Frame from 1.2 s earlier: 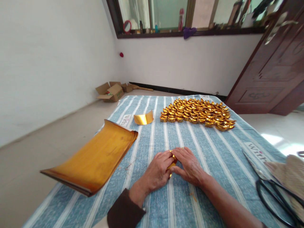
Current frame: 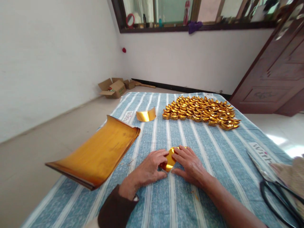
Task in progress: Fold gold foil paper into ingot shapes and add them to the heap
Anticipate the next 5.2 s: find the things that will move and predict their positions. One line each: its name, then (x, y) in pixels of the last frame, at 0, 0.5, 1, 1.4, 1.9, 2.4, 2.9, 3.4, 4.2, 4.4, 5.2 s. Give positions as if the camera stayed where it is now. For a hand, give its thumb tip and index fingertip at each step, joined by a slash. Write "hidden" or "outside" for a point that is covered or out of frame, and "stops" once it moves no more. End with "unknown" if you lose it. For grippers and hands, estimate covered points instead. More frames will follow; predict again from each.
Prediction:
left hand: (167, 173)/(167, 171) (166, 171)/(165, 171) (166, 164)/(166, 169) (165, 164)/(166, 168) (165, 171)/(168, 169) (165, 167)/(167, 170) (166, 164)/(167, 169) (164, 170)/(164, 170) (167, 168)/(166, 169) (167, 172)/(168, 168) (166, 165)/(170, 167)
right hand: (172, 170)/(170, 158) (172, 169)/(171, 158) (173, 169)/(171, 157) (172, 166)/(170, 158) (172, 164)/(171, 157) stops

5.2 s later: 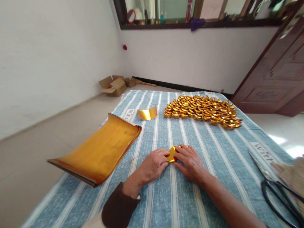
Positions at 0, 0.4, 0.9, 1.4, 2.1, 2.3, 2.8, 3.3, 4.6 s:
folded gold foil piece: (172, 154) (172, 154) (172, 154) (173, 153) (173, 153) (173, 153) (173, 153) (174, 158) (178, 198)
left hand: (168, 163)/(172, 166) (168, 161)/(170, 166) (169, 159)/(172, 162) (168, 157)/(167, 161) (168, 156)/(167, 159) (168, 155)/(167, 159) (168, 155)/(167, 159) (170, 153)/(171, 159) (179, 167)/(180, 166)
right hand: (175, 162)/(174, 159) (174, 161)/(173, 158) (175, 161)/(174, 162) (175, 160)/(175, 162) (175, 160)/(174, 161) (175, 160)/(175, 161) (175, 161)/(174, 160) (179, 161)/(177, 163) (179, 184)/(183, 193)

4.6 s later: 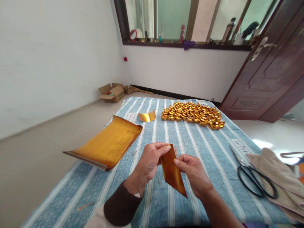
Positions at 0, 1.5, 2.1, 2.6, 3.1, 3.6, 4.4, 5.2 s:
folded gold foil piece: (172, 170) (173, 164) (170, 160) (165, 176) (176, 162) (183, 166) (179, 165) (179, 164)
black-handled scissors: (248, 170) (248, 170) (244, 167) (236, 170) (227, 174) (197, 180) (192, 184) (192, 187)
left hand: (173, 148)/(174, 149) (171, 142)/(172, 142) (168, 139)/(168, 140) (160, 137)/(159, 140) (173, 139)/(172, 140) (182, 140)/(180, 141) (179, 140)/(180, 141) (179, 140)/(180, 142)
right hand: (173, 160)/(176, 169) (214, 159)/(214, 156) (249, 174)/(248, 169) unknown

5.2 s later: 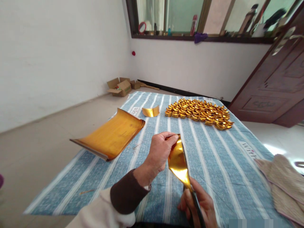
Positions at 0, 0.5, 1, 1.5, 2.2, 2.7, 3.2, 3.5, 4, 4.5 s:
right hand: (184, 189)/(182, 177) (186, 191)/(179, 181) (186, 189)/(179, 191) (186, 187)/(179, 187) (181, 187)/(182, 177) (180, 186)/(179, 177) stops

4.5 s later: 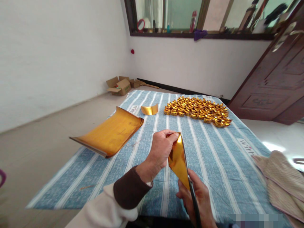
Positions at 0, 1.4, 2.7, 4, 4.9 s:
folded gold foil piece: (178, 160) (177, 159) (174, 153) (156, 128) (155, 116)
black-handled scissors: (189, 178) (188, 174) (195, 172) (248, 166) (248, 166)
left hand: (180, 136)/(181, 137) (180, 136)/(180, 137) (176, 131)/(175, 132) (153, 115)/(153, 115) (150, 104)/(150, 104)
right hand: (176, 182)/(177, 171) (174, 177)/(176, 167) (184, 174)/(185, 165) (177, 163)/(174, 154) (145, 161)/(137, 162)

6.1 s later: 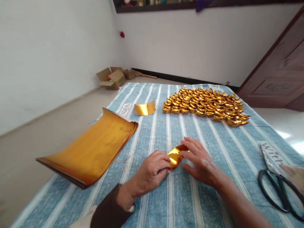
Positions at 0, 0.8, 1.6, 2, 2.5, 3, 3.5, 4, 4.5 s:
left hand: (169, 168)/(174, 172) (165, 162)/(167, 165) (163, 157)/(165, 161) stops
right hand: (184, 161)/(179, 156) (174, 161)/(174, 168) (173, 162)/(171, 165) (173, 164)/(168, 162) (174, 164)/(168, 162) (174, 164)/(168, 162) (173, 164)/(168, 162) (166, 166)/(166, 158) (166, 167)/(166, 159)

